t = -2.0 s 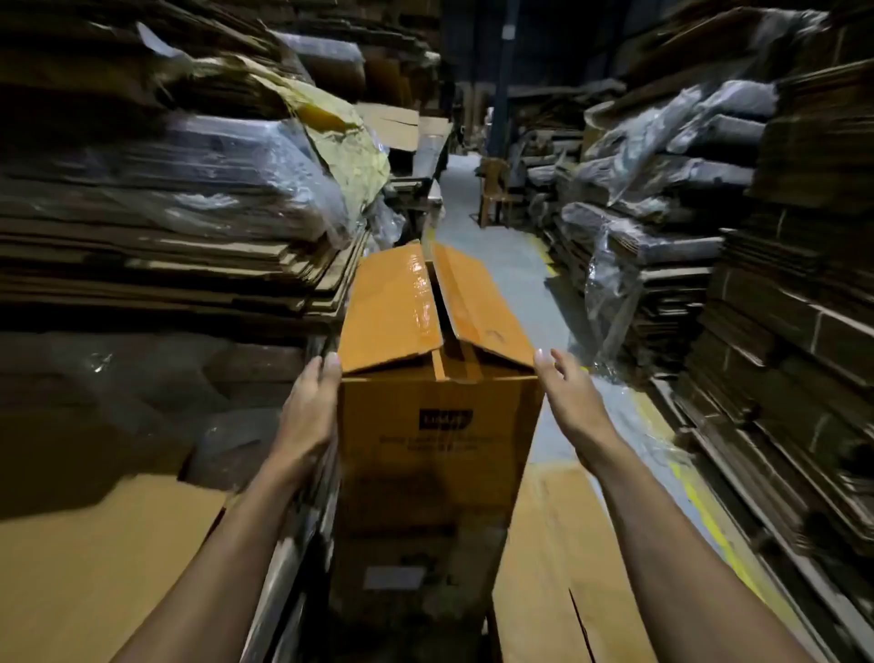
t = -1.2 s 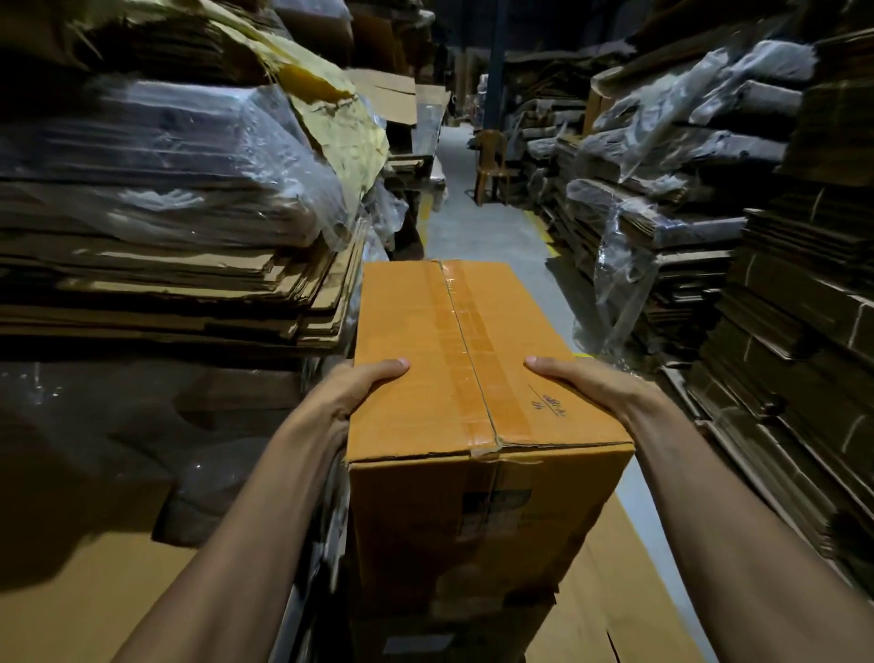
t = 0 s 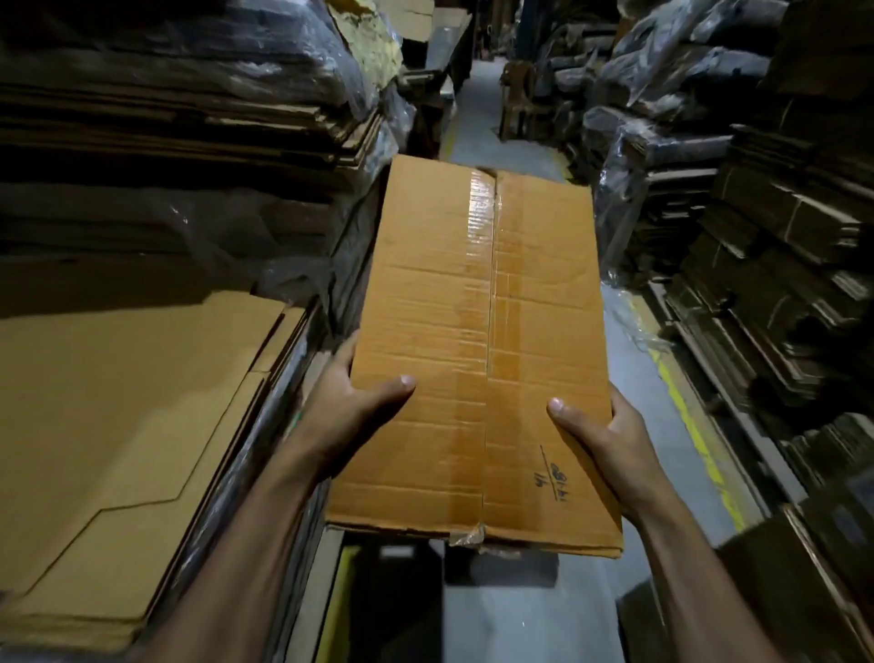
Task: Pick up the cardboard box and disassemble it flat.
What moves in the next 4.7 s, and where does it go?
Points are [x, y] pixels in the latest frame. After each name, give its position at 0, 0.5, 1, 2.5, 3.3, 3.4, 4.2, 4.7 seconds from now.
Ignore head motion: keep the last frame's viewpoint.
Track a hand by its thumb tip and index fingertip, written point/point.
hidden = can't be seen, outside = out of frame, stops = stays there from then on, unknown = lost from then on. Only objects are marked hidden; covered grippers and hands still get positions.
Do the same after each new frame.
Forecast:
orange LuvLap cardboard box: [483, 355] outside outside outside outside outside outside outside
left hand: [425, 383]/[399, 334] outside outside outside outside outside outside outside
right hand: [551, 404]/[567, 373] outside outside outside outside outside outside outside

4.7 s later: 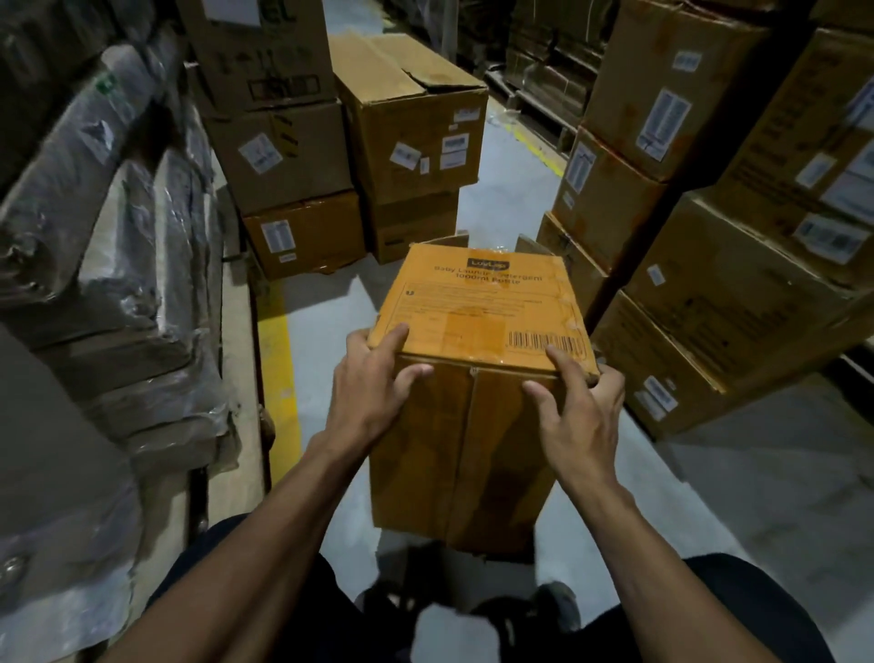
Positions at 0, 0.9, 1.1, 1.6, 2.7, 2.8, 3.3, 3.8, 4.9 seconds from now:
orange LuvLap cardboard box: [478, 383] [498, 427] [495, 420] [470, 401] [472, 396] [471, 397] [465, 398] [467, 397] [475, 398]
left hand: [426, 364]/[400, 318] [461, 406]/[401, 385] [455, 424]/[407, 412] [433, 416]/[394, 404] [468, 408]/[443, 397] [435, 402]/[411, 388] [397, 415]/[380, 415] [393, 403]/[386, 423] [390, 400]/[378, 418]
right hand: [529, 383]/[551, 344] [542, 412]/[591, 406] [533, 421]/[585, 423] [510, 422]/[556, 406] [516, 426]/[560, 411] [516, 424]/[559, 409] [514, 423]/[556, 410] [442, 423]/[439, 403] [537, 395]/[555, 415]

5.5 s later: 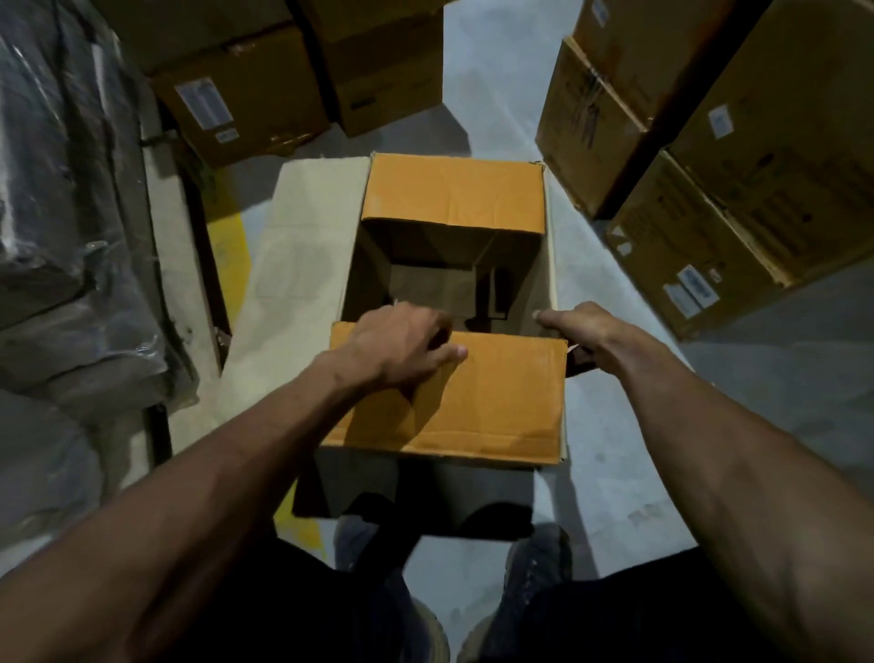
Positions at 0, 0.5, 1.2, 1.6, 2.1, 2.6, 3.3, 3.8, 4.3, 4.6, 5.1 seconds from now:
orange LuvLap cardboard box: [444, 308] [445, 329] [435, 346] [430, 376] [432, 367] [434, 339] [435, 350] [437, 357] [432, 363] [438, 322] [457, 300]
left hand: [469, 341]/[445, 338] [478, 474]/[439, 475] [456, 498]/[444, 485] [466, 514]/[441, 478] [420, 229]/[423, 237] [458, 169]/[429, 150] [434, 213]/[434, 201] [390, 264]/[375, 207] [333, 388]/[322, 376] [320, 342]/[318, 333] [312, 312]/[295, 301]
right hand: [533, 315]/[554, 334] [533, 371]/[559, 364] [535, 392]/[549, 377] [532, 404]/[553, 395] [525, 309]/[536, 300] [526, 306]/[539, 295] [522, 307]/[536, 293] [525, 307]/[543, 299] [531, 398]/[544, 386] [552, 360]/[560, 349] [593, 343]/[602, 324]

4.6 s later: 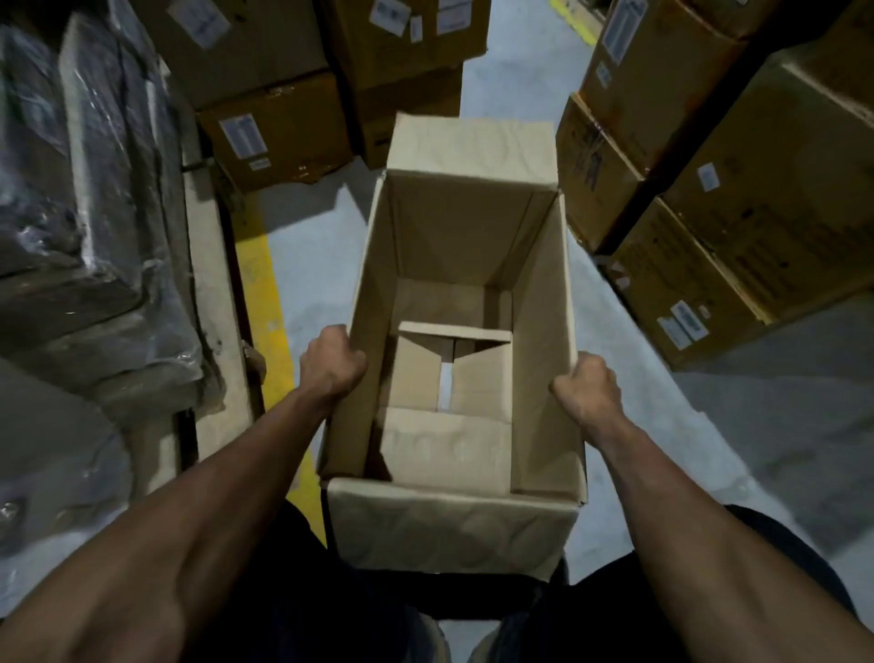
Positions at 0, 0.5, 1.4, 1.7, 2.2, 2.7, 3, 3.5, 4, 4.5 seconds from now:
orange LuvLap cardboard box: [457, 342] [479, 324] [453, 302] [450, 294] [477, 295] [500, 307] [501, 318] [512, 334] [476, 341] [486, 330]
left hand: [352, 356]/[350, 348] [354, 329]/[340, 319] [502, 433]/[483, 398] [498, 434]/[470, 434] [492, 380]/[474, 371] [372, 305]/[337, 269] [359, 316]/[349, 281] [383, 366]/[375, 307] [347, 369]/[343, 316] [360, 369]/[363, 315]
right hand: [558, 380]/[564, 371] [595, 366]/[602, 349] [591, 341]/[595, 318] [585, 336]/[594, 313] [600, 336]/[601, 313] [634, 358]/[627, 332] [651, 353]/[647, 329] [617, 341]/[621, 322] [604, 347]/[607, 319] [611, 343]/[610, 315]

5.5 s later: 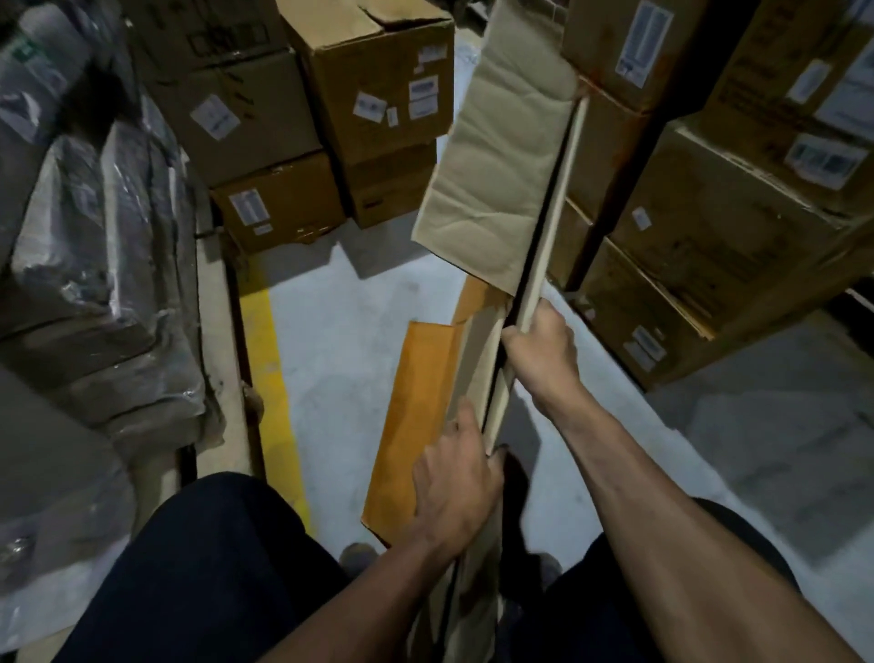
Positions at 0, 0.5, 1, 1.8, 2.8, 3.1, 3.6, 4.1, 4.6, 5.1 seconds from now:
orange LuvLap cardboard box: [478, 355] [411, 358] [428, 243] [459, 338] [446, 321] [420, 320] [385, 250] outside outside outside
left hand: [494, 439]/[463, 387] [364, 321]/[359, 345] [326, 228]/[331, 232] [341, 449]/[398, 499] [257, 311]/[281, 338] [264, 302]/[280, 327] [205, 248]/[207, 276] outside unknown
right hand: [506, 326]/[509, 319] [458, 405]/[469, 398] [545, 348]/[544, 344] [517, 360]/[525, 346] [524, 351]/[535, 336] [505, 351]/[513, 336] [499, 256]/[510, 260] outside outside outside

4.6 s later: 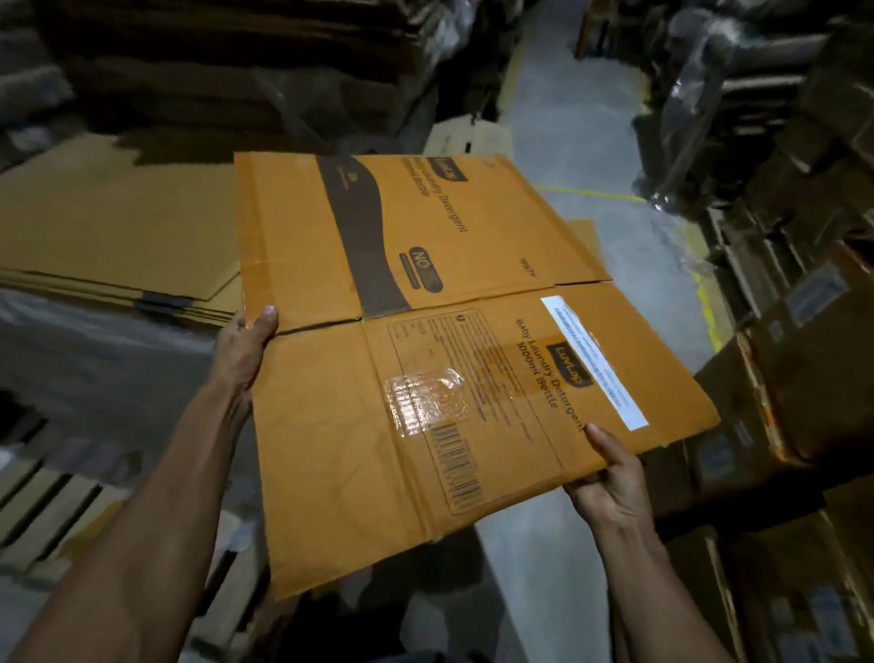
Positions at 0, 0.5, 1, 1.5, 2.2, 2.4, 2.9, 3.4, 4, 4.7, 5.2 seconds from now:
orange LuvLap cardboard box: [451, 335] [292, 244] [213, 168] [207, 171] [199, 186] [196, 272] stops
beige Made in India cardboard box: [468, 139] [468, 139] [468, 139] [468, 139] [468, 139] [468, 139] [468, 139] [458, 144] [462, 155] [444, 194] [442, 270]
left hand: [274, 305]/[272, 304] [121, 267]/[127, 272] [51, 198]/[62, 224] [122, 225]/[119, 239] [177, 229]/[161, 242] [213, 212]/[207, 215] [359, 158]/[349, 155] [433, 148]/[419, 150] [444, 154]/[420, 163] [425, 178]/[403, 194] [418, 252]/[389, 264]
right hand: [582, 425]/[595, 403] [418, 270]/[428, 256] [307, 166]/[311, 158] [285, 180]/[285, 179] [287, 202]/[283, 205] [297, 191]/[300, 196] [396, 159]/[416, 165] [475, 140]/[499, 140] [478, 150]/[508, 153] [466, 180]/[504, 190] [469, 260]/[509, 267]

